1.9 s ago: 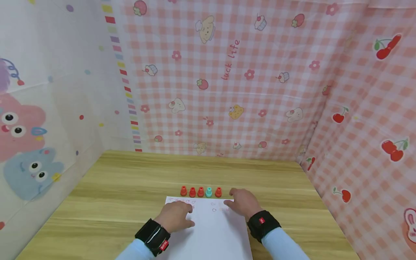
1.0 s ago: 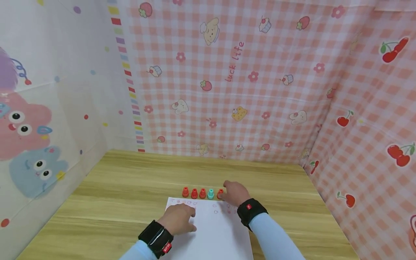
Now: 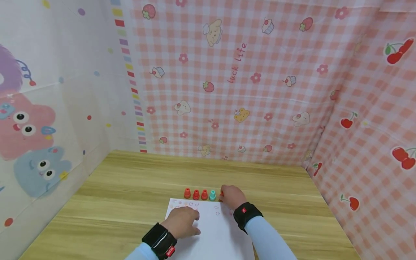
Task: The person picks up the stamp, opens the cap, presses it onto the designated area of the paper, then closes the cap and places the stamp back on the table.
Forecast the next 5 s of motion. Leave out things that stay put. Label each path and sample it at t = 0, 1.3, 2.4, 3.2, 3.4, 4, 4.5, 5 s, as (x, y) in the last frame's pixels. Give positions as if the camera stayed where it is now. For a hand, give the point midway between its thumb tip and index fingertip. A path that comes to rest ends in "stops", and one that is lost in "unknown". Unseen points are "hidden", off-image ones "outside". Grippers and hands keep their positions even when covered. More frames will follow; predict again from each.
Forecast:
red stamp: (222, 194) (229, 195) (227, 205) (219, 212) (217, 213) (216, 216) (218, 216) (224, 211)
left hand: (198, 222) (201, 218) (205, 212) (211, 211) (213, 212) (213, 218) (215, 218) (209, 216)
right hand: (219, 193) (227, 192) (224, 202) (216, 208) (215, 210) (213, 211) (215, 212) (220, 208)

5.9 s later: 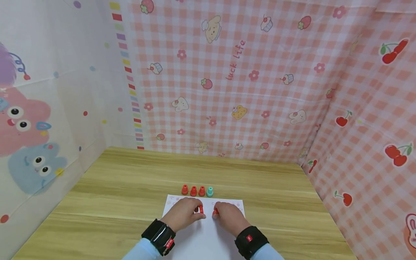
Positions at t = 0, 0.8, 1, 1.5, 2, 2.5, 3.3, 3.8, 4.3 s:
red stamp: (215, 213) (214, 213) (214, 212) (214, 213) (214, 213) (214, 214) (222, 203) (223, 203) (215, 207)
right hand: (214, 210) (212, 210) (212, 210) (212, 210) (212, 210) (212, 210) (218, 201) (219, 200) (212, 203)

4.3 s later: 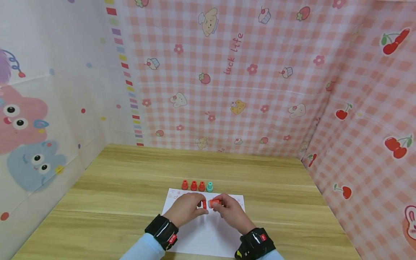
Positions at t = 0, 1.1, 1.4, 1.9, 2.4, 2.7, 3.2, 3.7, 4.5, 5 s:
red stamp: (214, 202) (211, 202) (210, 202) (209, 203) (224, 197) (233, 196) (254, 193) (265, 194) stops
left hand: (206, 205) (210, 205) (210, 204) (210, 200) (202, 204) (196, 207) (193, 208) stops
right hand: (212, 199) (209, 199) (209, 198) (209, 198) (220, 192) (230, 193) (249, 192) (261, 192) stops

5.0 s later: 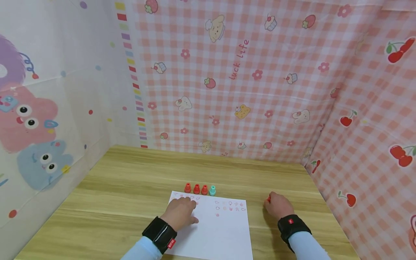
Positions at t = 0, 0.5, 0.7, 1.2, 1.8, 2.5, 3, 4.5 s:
right hand: (265, 198) (263, 190) (260, 188) (247, 187) (231, 187) (216, 187) (213, 185) (219, 187)

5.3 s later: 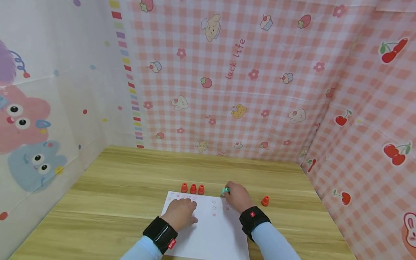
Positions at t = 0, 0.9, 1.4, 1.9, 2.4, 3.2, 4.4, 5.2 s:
teal stamp: (225, 191) (225, 199) (218, 206) (212, 208) (211, 208) (210, 208) (220, 199) (224, 206)
left hand: (195, 213) (198, 210) (203, 208) (208, 207) (208, 210) (208, 210) (207, 205) (202, 205)
right hand: (223, 188) (223, 195) (216, 202) (211, 203) (209, 204) (209, 204) (219, 195) (221, 203)

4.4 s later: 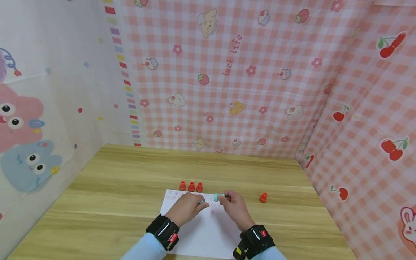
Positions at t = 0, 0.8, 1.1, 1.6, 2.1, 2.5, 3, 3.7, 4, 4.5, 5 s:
teal stamp: (218, 196) (222, 203) (221, 207) (219, 208) stops
left hand: (206, 203) (201, 203) (200, 202) (202, 201) (203, 198) (203, 196) (202, 195) (203, 198) stops
right hand: (217, 193) (219, 201) (219, 204) (217, 206) stops

